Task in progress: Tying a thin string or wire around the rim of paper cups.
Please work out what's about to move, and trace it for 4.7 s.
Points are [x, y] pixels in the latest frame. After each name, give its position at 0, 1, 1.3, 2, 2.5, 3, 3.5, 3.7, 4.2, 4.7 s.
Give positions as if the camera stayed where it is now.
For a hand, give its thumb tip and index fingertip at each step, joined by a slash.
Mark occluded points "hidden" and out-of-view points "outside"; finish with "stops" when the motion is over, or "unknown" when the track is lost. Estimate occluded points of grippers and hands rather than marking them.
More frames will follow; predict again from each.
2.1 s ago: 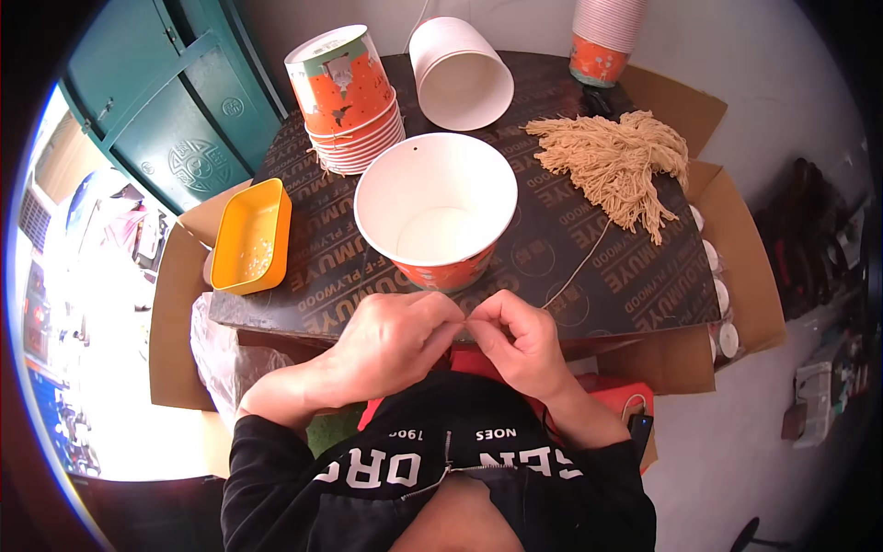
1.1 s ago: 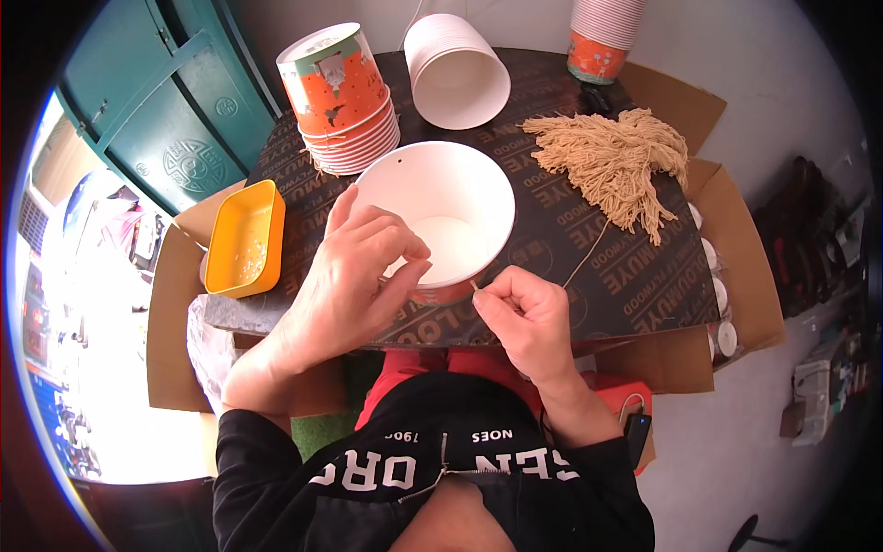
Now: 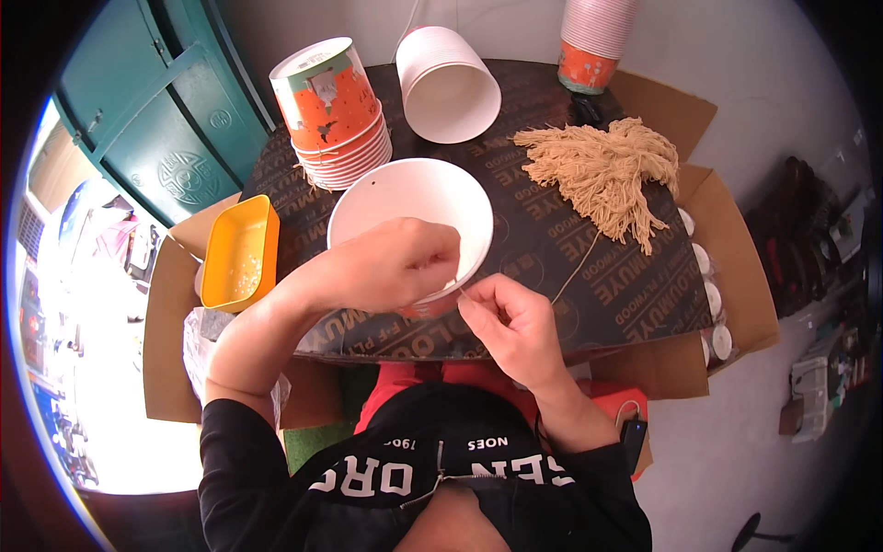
thin tan string: [561, 291] [476, 226] [479, 221] [479, 222] [476, 231] [476, 229] [471, 231] [470, 233] [471, 245] [476, 248]
left hand: [443, 278]/[440, 281] [470, 246]/[466, 249] [471, 230]/[465, 245] [467, 237]/[462, 237] [462, 243]/[458, 240] [459, 245]/[457, 236] [449, 241]/[447, 231] [452, 242]/[448, 232] [444, 235]/[439, 240] [439, 222]/[435, 229]
right hand: [465, 303]/[467, 308] [475, 223]/[483, 237] [496, 229]/[487, 229] [483, 239]/[490, 232] [484, 248]/[489, 242] [485, 230]/[477, 217] [478, 232]/[463, 214] [475, 236]/[465, 223] [484, 254]/[489, 244] [493, 252]/[491, 243]

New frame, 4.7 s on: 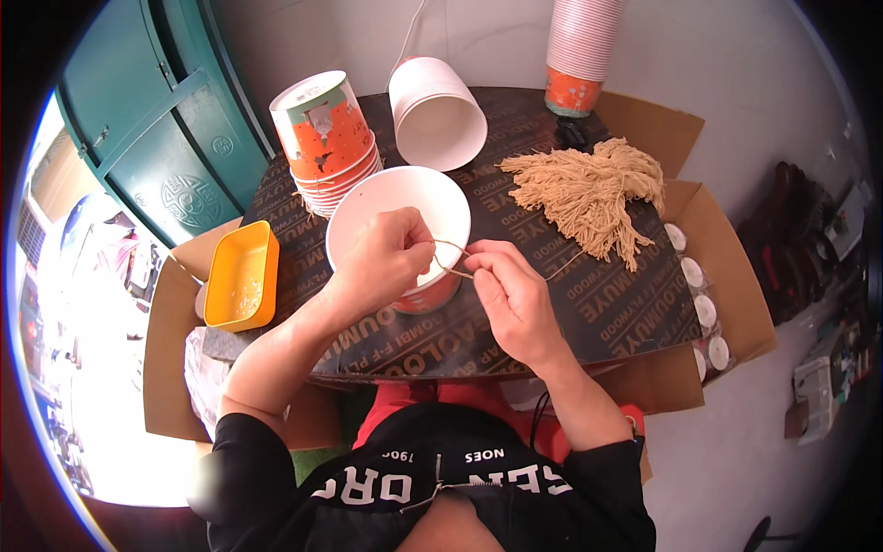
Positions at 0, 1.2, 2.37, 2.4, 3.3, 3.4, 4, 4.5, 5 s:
left hand: [426, 247]/[422, 254] [444, 274]/[449, 255] [452, 272]/[442, 258] [452, 273]/[441, 258] [447, 270]/[447, 267] [447, 266]/[449, 263] [448, 262]/[441, 256] [451, 268]/[446, 264] [447, 267]/[442, 268]
right hand: [476, 273]/[475, 265] [473, 258]/[469, 266] [464, 261]/[459, 267] [465, 260]/[459, 267] [472, 258]/[463, 268] [471, 258]/[463, 266] [476, 254]/[466, 263] [469, 258]/[461, 267] [468, 253]/[463, 262]

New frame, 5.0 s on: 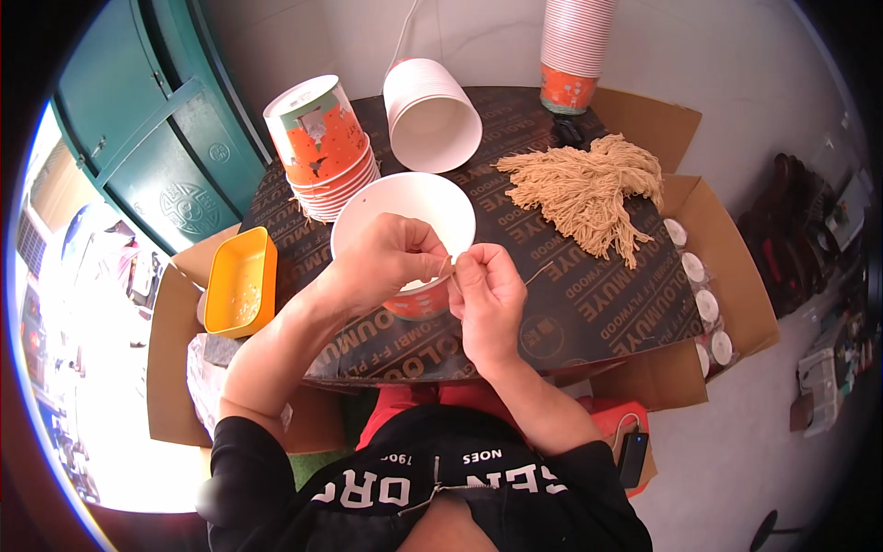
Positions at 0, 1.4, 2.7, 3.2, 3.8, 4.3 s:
orange paper cup with white interior: [406, 241] [396, 234] [382, 245] [382, 245] [382, 245] [384, 260]
thin tan string: [454, 265] [465, 257] [459, 242] stops
left hand: [444, 269]/[439, 271] [430, 244]/[421, 251] [456, 344]/[449, 302] [429, 358]/[428, 356] [361, 321]/[359, 306] [387, 320]/[382, 311]
right hand: [464, 255]/[460, 264] [499, 236]/[485, 256] [521, 243]/[500, 250] [452, 329]/[441, 306] [428, 336]/[428, 330] [449, 317]/[457, 319]

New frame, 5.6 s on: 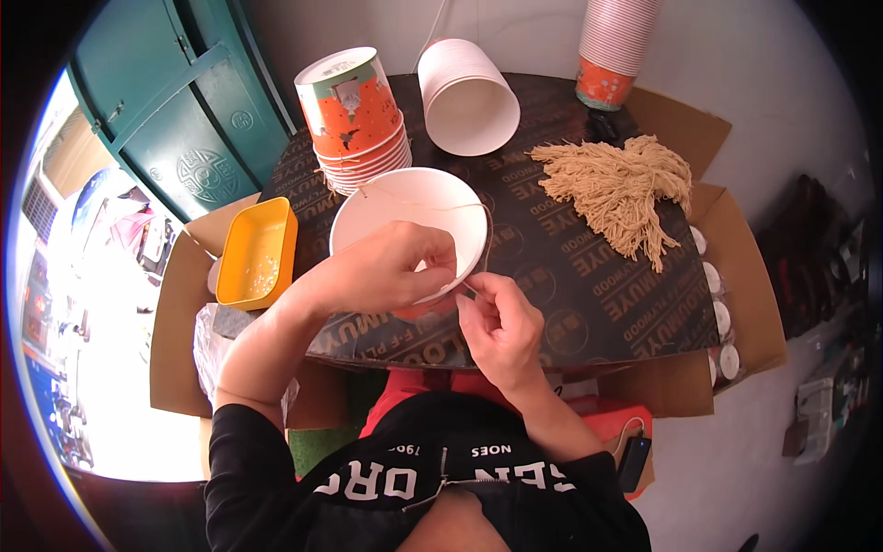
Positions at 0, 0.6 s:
left hand: [443, 283]/[439, 279] [461, 266]/[454, 274]
right hand: [466, 297]/[475, 291] [501, 272]/[498, 257]

